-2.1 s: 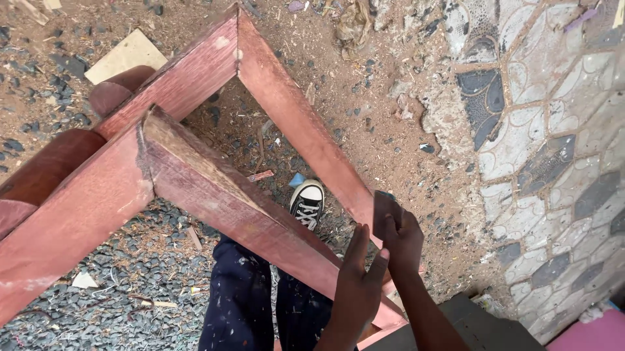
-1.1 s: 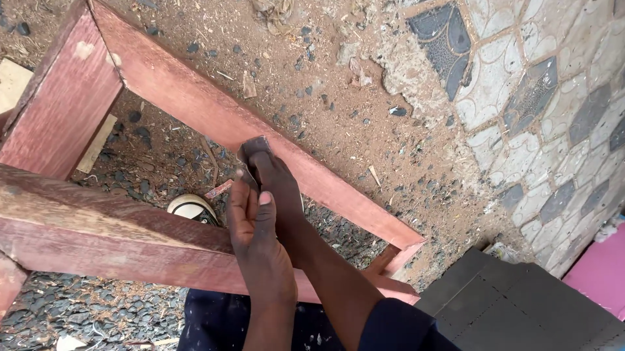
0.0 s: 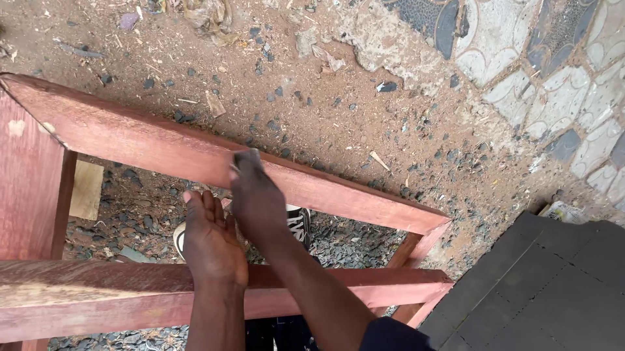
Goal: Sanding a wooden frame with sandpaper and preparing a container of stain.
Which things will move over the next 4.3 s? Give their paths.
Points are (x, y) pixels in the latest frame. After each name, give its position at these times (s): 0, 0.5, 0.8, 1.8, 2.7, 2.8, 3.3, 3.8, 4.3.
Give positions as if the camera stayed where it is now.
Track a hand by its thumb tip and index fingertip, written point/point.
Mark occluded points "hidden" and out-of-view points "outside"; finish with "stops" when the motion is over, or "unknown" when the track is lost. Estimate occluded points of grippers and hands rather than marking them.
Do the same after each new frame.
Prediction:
dark folded sandpaper: (247, 160) (283, 179) (381, 202) (383, 206) (162, 133) (205, 157) (58, 123) (156, 182) (198, 140)
left hand: (185, 198)/(198, 191) (212, 181)/(220, 178) (233, 181)/(237, 185) (202, 192)/(203, 181) (144, 202)/(146, 197) (142, 205)/(146, 199) (96, 227)/(91, 202) (144, 289)/(154, 247) (169, 226)/(169, 207)
right hand: (239, 179)/(234, 163) (271, 193)/(273, 178) (369, 201)/(368, 196) (374, 206)/(378, 196) (168, 163)/(170, 148) (200, 178)/(201, 166) (41, 146)/(62, 127) (171, 180)/(171, 174) (175, 123)/(170, 86)

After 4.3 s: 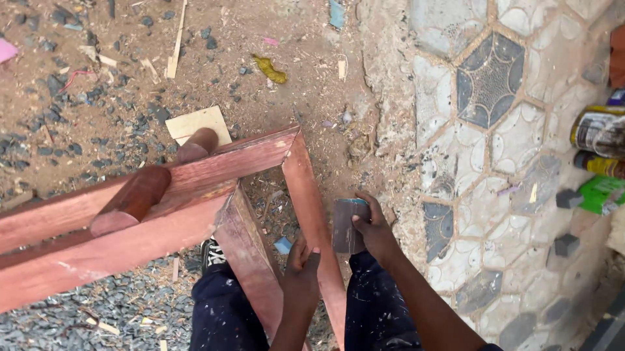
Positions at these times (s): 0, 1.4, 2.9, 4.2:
dark folded sandpaper: (350, 225) (307, 172) (290, 190) hidden
left hand: (316, 251)/(301, 234) (304, 237)/(301, 229) (292, 187)/(287, 179) (292, 225)/(290, 213)
right hand: (353, 215)/(355, 196) (303, 160)/(311, 149) (309, 192)/(306, 180) (304, 173)/(303, 159)

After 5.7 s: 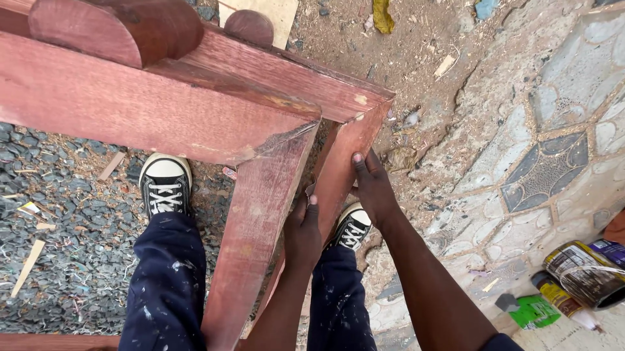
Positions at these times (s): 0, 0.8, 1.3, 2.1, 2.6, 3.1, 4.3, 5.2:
dark folded sandpaper: hidden hidden (307, 270) (293, 273) (320, 295) (309, 270) (193, 289) hidden
left hand: (310, 189)/(305, 179) (309, 208)/(302, 196) (301, 288)/(300, 257) (292, 283)/(297, 272) (305, 287)/(313, 270) (245, 287)/(211, 253) (188, 324)/(185, 280) (192, 326)/(201, 333)
right hand: (356, 155)/(358, 139) (355, 154)/(348, 139) (353, 159)/(372, 145) (310, 191)/(306, 172) (353, 286)/(319, 264) (314, 264)/(305, 252) (204, 283)/(272, 219) (244, 262)/(293, 204)

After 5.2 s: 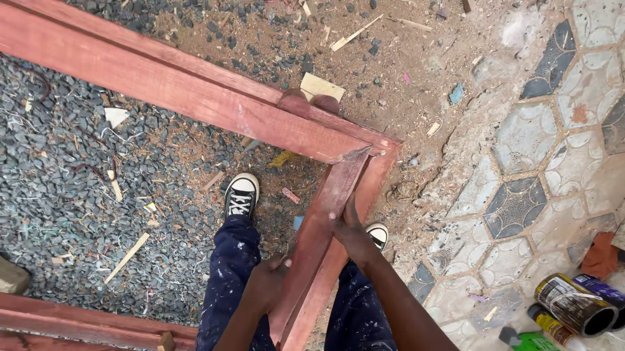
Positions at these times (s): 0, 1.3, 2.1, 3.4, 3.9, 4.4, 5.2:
small grey sponge: (508, 335) (508, 335) (508, 335) (508, 335) (508, 335) (508, 335) outside
left hand: (289, 261)/(290, 270) (369, 185)/(359, 206) outside/(542, 344) outside outside outside outside
right hand: (332, 214)/(352, 192) (392, 249)/(382, 261) outside outside outside (534, 343)/(515, 344) outside

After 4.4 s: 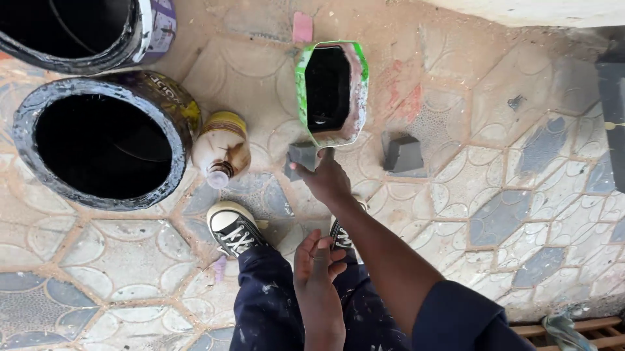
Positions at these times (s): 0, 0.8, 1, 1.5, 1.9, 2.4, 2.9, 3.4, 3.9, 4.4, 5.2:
green stain container: (331, 93) (331, 93) (332, 94) (330, 112) (345, 151) (326, 279) outside hidden hidden hidden hidden
small grey sponge: (301, 159) (344, 117) (332, 99) (330, 103) (340, 136) (316, 243) outside outside hidden hidden hidden
left hand: (320, 244)/(321, 232) (316, 229)/(326, 222) (317, 230)/(330, 224) (316, 233)/(328, 225) (311, 237)/(318, 232) outside/(301, 284) outside unknown
right hand: (292, 163)/(320, 156) (371, 132)/(364, 135) (352, 134)/(353, 136) (359, 153)/(359, 163) (377, 193)/(370, 200) (409, 317)/(382, 311) outside unknown

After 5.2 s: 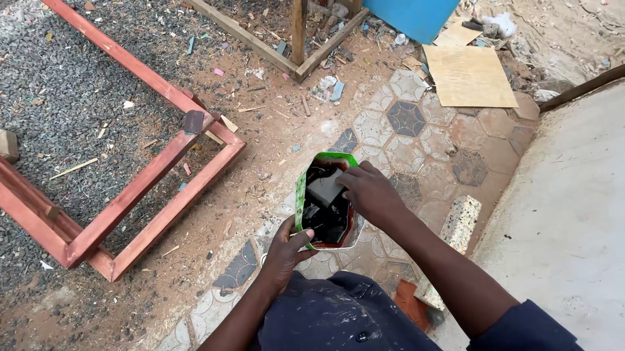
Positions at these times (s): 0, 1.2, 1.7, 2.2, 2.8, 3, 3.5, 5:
green stain container: (328, 201) (295, 110) (306, 85) (311, 80) (305, 77) (304, 74) (306, 73) (294, 81)
small grey sponge: (326, 187) (294, 115) (304, 96) (307, 82) (302, 73) (299, 70) (299, 69) (284, 77)
left hand: (310, 230)/(304, 213) (293, 135)/(282, 129) (308, 107)/(294, 107) (313, 99)/(301, 104) (309, 98)/(296, 103) (305, 100)/(295, 102) (309, 92)/(295, 98) (298, 96)/(285, 107)
right hand: (347, 195)/(338, 184) (302, 103)/(299, 105) (308, 88)/(308, 81) (314, 70)/(316, 70) (311, 47)/(318, 59) (318, 33)/(330, 50) (310, 87)/(296, 76) (284, 84)/(280, 82)

